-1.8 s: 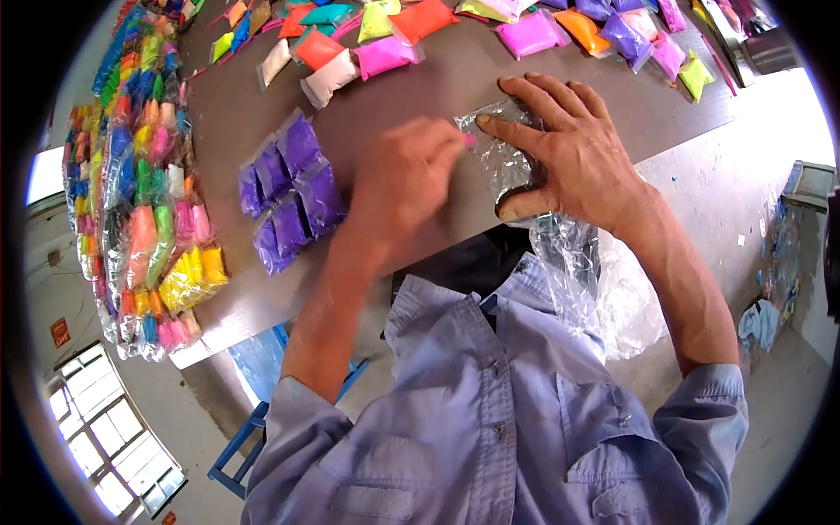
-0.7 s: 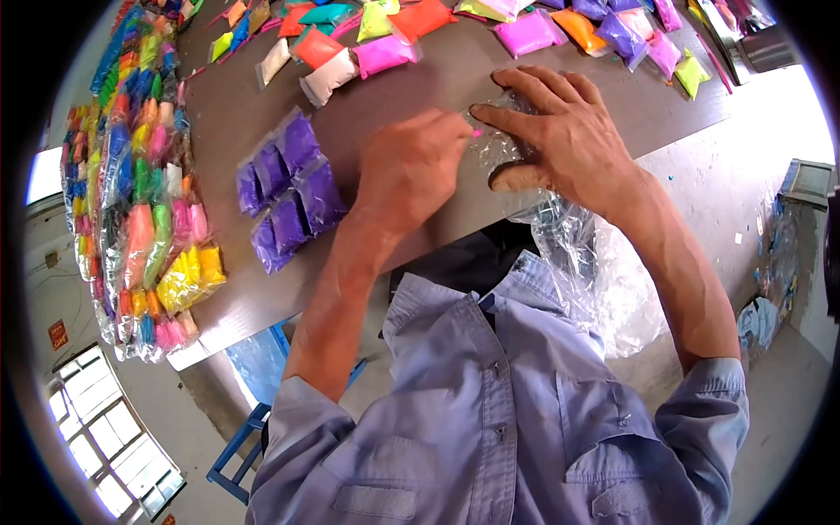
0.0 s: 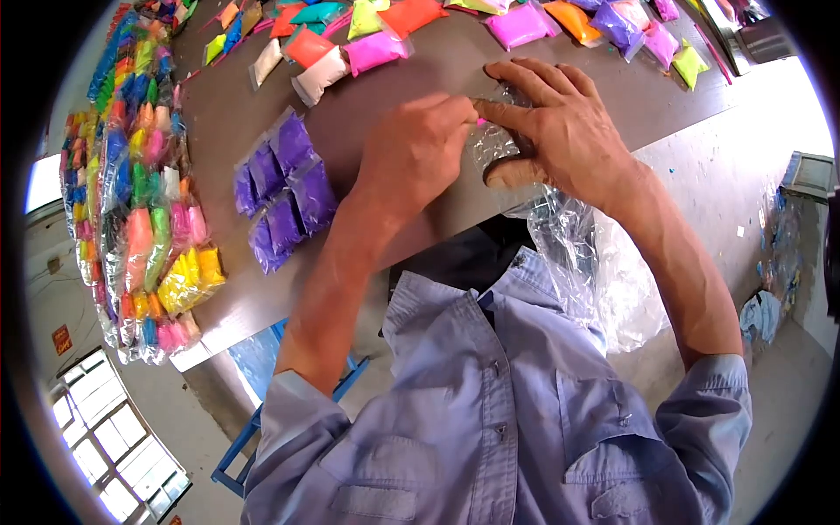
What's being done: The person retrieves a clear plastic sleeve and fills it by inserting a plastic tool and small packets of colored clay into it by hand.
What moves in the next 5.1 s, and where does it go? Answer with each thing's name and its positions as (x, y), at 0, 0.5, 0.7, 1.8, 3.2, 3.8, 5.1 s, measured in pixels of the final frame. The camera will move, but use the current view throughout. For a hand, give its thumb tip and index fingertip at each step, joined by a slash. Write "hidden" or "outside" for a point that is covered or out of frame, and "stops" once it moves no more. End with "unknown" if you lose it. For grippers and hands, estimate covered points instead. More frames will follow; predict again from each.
clear plastic sleeve: (553, 210) (551, 208) (552, 210) (553, 212) (554, 217) (559, 209) (523, 221)
pink plastic clay tool: (479, 122) (481, 122) (481, 121) (493, 126) (492, 140) (475, 140) (516, 153)
left hand: (461, 127)/(469, 121) (465, 139)/(473, 137) (459, 127)/(469, 125) (471, 130)/(477, 126) (480, 158)/(479, 160) (461, 155)/(462, 146) (502, 161)/(502, 156)
right hand: (501, 172)/(477, 104) (497, 175)/(479, 104) (499, 172)/(479, 103) (505, 175)/(481, 102) (512, 193)/(479, 104) (551, 167)/(582, 101) (542, 193)/(541, 180)

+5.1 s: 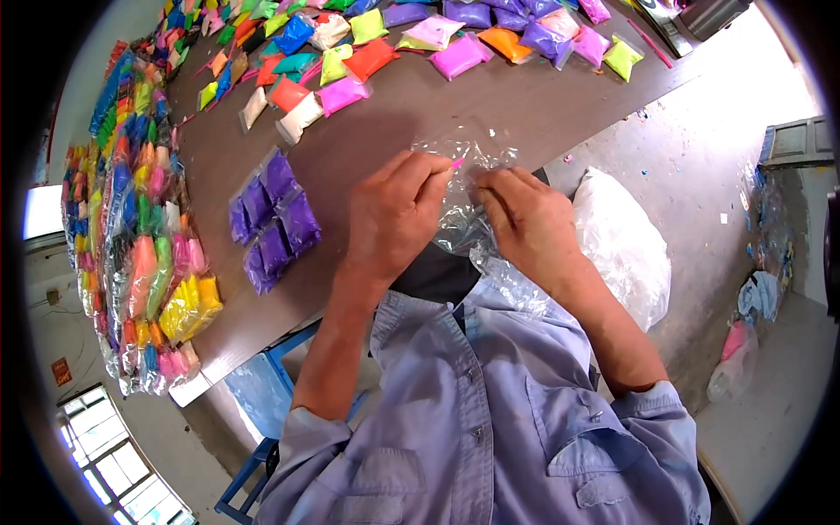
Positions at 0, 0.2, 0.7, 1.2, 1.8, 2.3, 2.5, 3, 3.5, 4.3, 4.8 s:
clear plastic sleeve: (470, 220) (476, 221) (487, 243) (474, 237) (480, 237) (478, 237) (479, 235) (477, 238) (478, 246) (745, 219) (708, 186)
pink plastic clay tool: (455, 163) (448, 159) (471, 153) (492, 138) (491, 129) (489, 130) (482, 123) hidden hidden (388, 156) (250, 227)
left hand: (444, 171)/(444, 167) (440, 164)/(438, 162) (462, 163)/(460, 158) (478, 153)/(485, 146) (475, 142)/(480, 138) (480, 135)/(480, 134) (477, 126)/(475, 126) (468, 139)/(476, 134) (486, 153)/(492, 150) (378, 164)/(371, 167) (235, 251)/(232, 248)
right hand: (485, 195)/(483, 184) (494, 185)/(501, 174) (520, 183)/(527, 199) (512, 184)/(520, 199) (516, 182)/(521, 199) (514, 183)/(522, 202) (515, 182)/(524, 201) (514, 183)/(525, 200) (515, 183)/(525, 199) (766, 225)/(760, 230) (764, 211)/(751, 216)

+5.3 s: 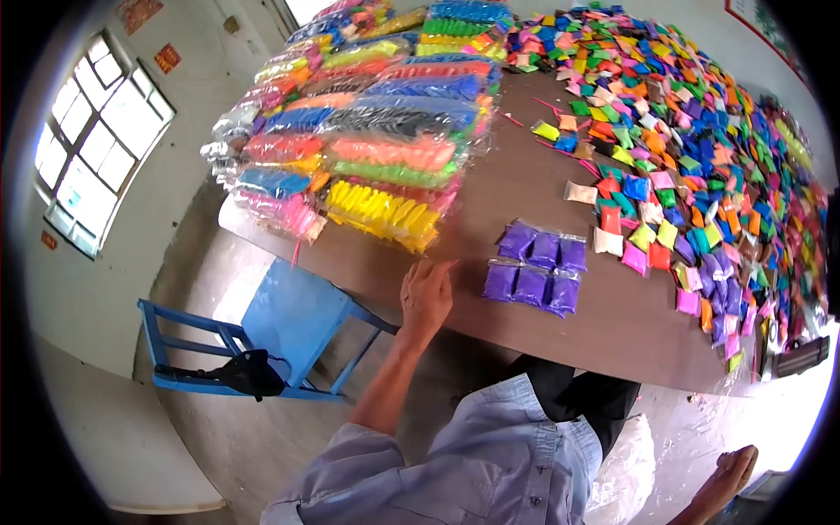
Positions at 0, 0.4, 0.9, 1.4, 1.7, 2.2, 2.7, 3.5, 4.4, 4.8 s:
clear plastic sleeve: (715, 407) (736, 356) (720, 350) (692, 330) (693, 322) (688, 369) (697, 381) (696, 354) (689, 363) (687, 355)
left hand: (445, 272)/(450, 262) (444, 273)/(447, 262) (445, 271)/(446, 259) (472, 282)/(466, 260) (646, 356)/(649, 314) (657, 343)/(653, 338) (673, 379)/(682, 371) (641, 383)/(654, 374) (644, 354)/(650, 342) (645, 335)/(636, 334)
right hand: (754, 447)/(739, 462) (760, 415)/(747, 427) (751, 394)/(740, 402) (738, 356)/(726, 362) (737, 358)/(723, 368) (734, 411)/(729, 410) (657, 385)/(662, 370) (687, 354)/(679, 340) (656, 345)/(650, 337) (645, 355)/(647, 340)

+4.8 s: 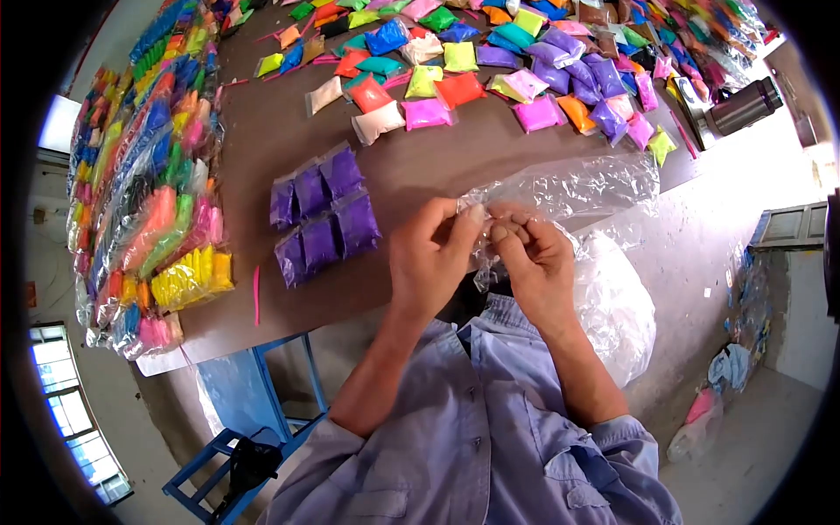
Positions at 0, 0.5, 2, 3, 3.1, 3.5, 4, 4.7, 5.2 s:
clear plastic sleeve: (567, 194) (552, 197) (535, 235) (490, 230) (481, 213) (511, 171) (500, 170) (481, 166) (463, 156)
purple clay packet: (357, 220) (357, 220) (357, 220) (357, 220) (357, 220) (357, 220) (357, 220) (360, 228) (438, 197)
left hand: (478, 209)/(469, 212) (462, 195)/(459, 211) (441, 226)/(431, 242) (427, 143)/(412, 153) (432, 120)/(417, 133) (346, 103)/(343, 116) (351, 215)/(328, 216) (353, 222)/(338, 197) (411, 205)/(400, 198)
right hand: (499, 231)/(491, 209) (512, 239)/(504, 231) (640, 200)/(619, 189) (591, 219)/(583, 202) (578, 224)/(565, 217) (578, 189)/(559, 188) (571, 179)/(551, 176) (548, 185)/(537, 173) (531, 185)/(522, 172)

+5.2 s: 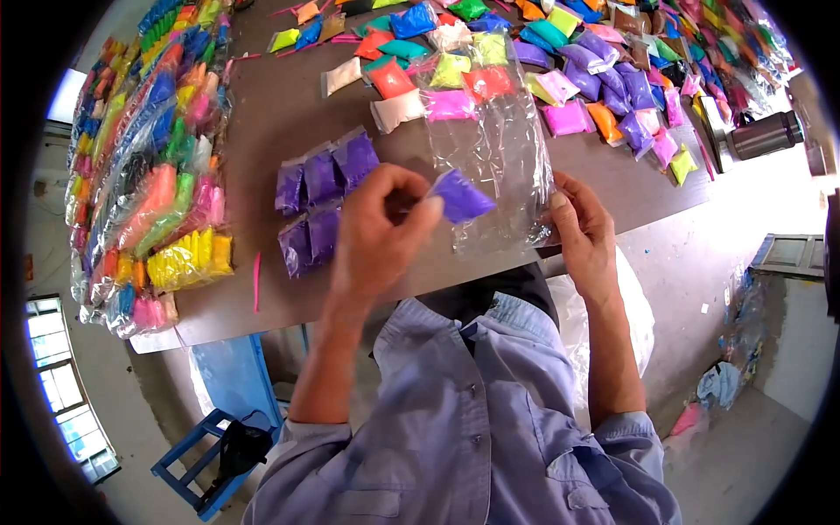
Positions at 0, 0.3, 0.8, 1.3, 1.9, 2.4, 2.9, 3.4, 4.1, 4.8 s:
clear plastic sleeve: (488, 155) (495, 142) (493, 141) (492, 153) (497, 154) (480, 160) (480, 175) (483, 175) (483, 160) (483, 166)
purple clay packet: (459, 197) (516, 198) (531, 218) (534, 217) (549, 224) (545, 228) (528, 233) stops
purple clay packet: hidden (373, 210) (373, 210) (373, 210) (373, 210) (373, 210) (373, 210) (389, 235) (535, 211) (523, 217)
left hand: (432, 204)/(420, 195) (493, 200)/(495, 178) (499, 221)/(498, 213) (498, 227)/(506, 213) (524, 235)/(534, 219) (517, 239)/(528, 228) (389, 220)/(381, 207) (378, 229)/(373, 202) (521, 216)/(515, 205) (475, 227)/(471, 205)
right hand: (557, 194)/(547, 178) (555, 195)/(549, 174) (559, 190)/(555, 165) (577, 193)/(571, 170) (565, 203)/(561, 184) (558, 200)/(554, 182) (552, 198)/(549, 184) stops

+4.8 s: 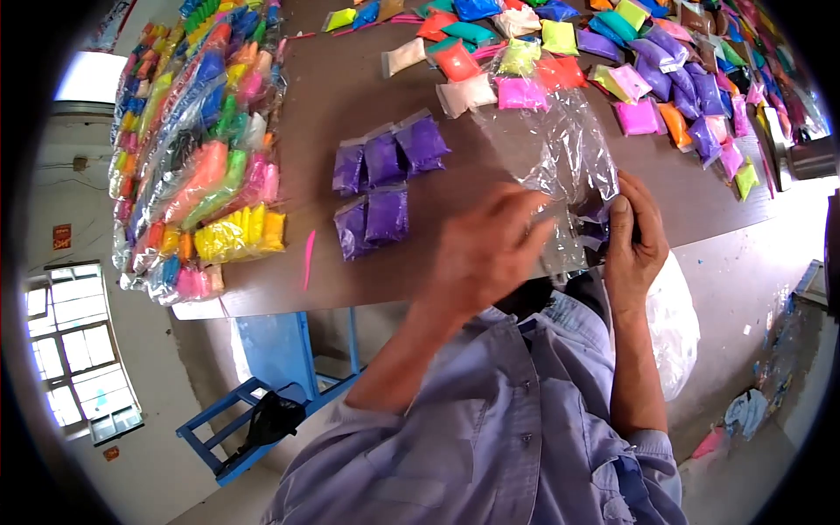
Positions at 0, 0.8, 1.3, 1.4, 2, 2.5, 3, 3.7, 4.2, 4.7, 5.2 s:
clear plastic sleeve: (554, 160) (551, 154) (550, 150) (549, 148) (552, 150) (557, 168) (553, 171) (558, 144) (554, 136) (526, 156) (535, 178)
purple clay packet: (593, 239) (592, 240) (591, 242) (590, 241) (590, 239) (591, 240) (588, 242) (587, 240) (590, 231) (561, 248) (562, 249)
purple clay packet: (595, 220) (596, 224) (597, 226) (596, 224) (593, 223) (590, 225) (591, 230) (590, 225) (586, 212) (546, 232) (549, 234)
purple clay packet: (387, 214) (445, 205) (590, 195) (591, 191) (596, 201) (594, 200) (592, 200) (587, 205) (587, 199) (557, 216) (557, 215)
purple clay packet: (352, 228) (352, 228) (352, 228) (352, 228) (352, 228) (352, 228) (348, 234) (583, 183) (588, 180) (561, 199) (556, 200)
left hand: (543, 225)/(542, 202) (429, 206)/(420, 174) (574, 200)/(571, 186) (564, 195)/(570, 179) (577, 206)/(588, 188) (467, 200)/(458, 187) (342, 227)/(322, 203) (569, 185)/(569, 165) (571, 178)/(580, 162) (544, 200)/(556, 185) (357, 225)/(340, 215)

